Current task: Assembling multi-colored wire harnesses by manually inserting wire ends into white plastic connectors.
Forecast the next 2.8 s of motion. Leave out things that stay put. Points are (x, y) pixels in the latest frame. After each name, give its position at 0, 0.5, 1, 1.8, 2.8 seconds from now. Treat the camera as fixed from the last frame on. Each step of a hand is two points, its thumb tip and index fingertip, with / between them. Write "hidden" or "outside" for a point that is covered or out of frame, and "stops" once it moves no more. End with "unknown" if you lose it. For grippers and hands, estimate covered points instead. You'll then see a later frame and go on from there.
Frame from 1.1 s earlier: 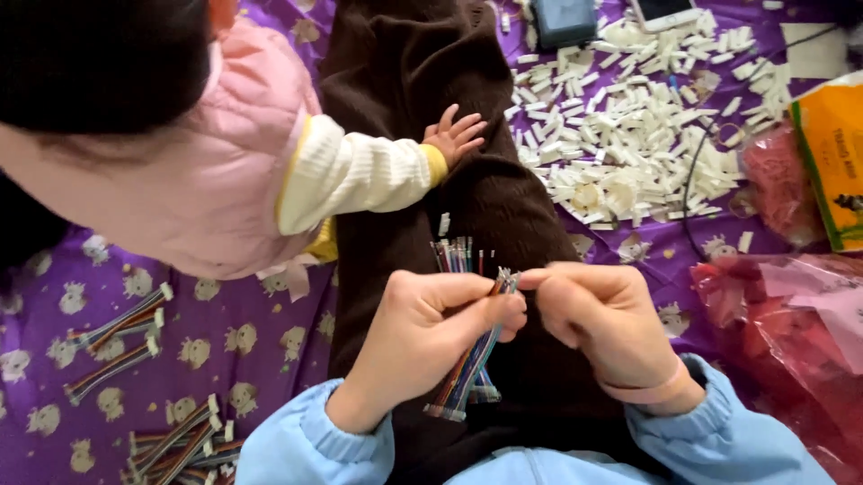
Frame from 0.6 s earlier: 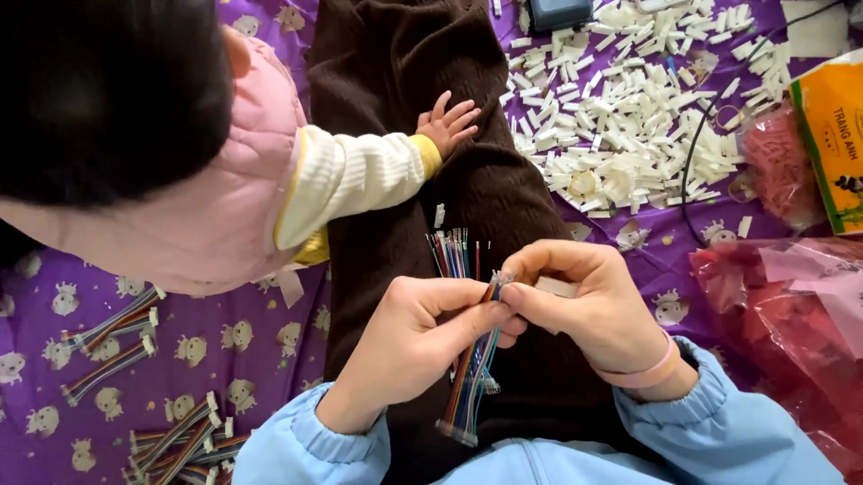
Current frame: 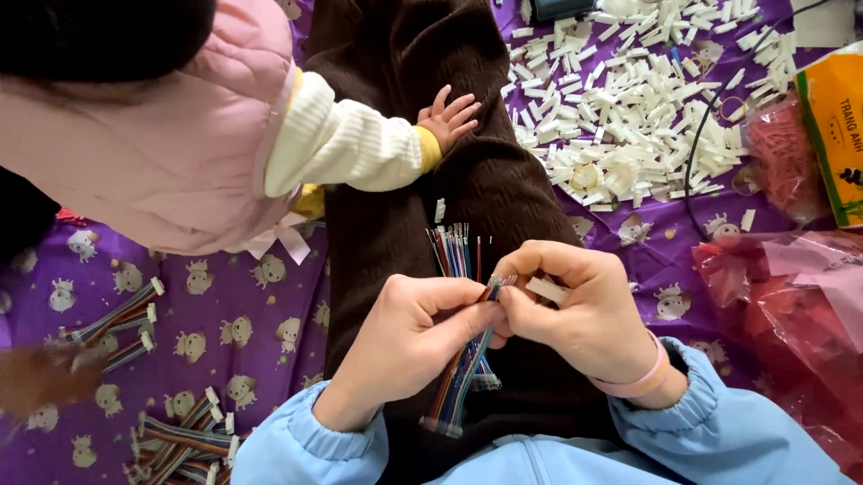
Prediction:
multi-colored ribbon wire harness: (467, 356) (460, 356) (465, 366) (461, 366) (458, 374)
right hand: (506, 303)/(497, 291) (506, 293)/(497, 285) (500, 296)/(475, 295) (494, 280)/(480, 295) (489, 283)/(468, 296)

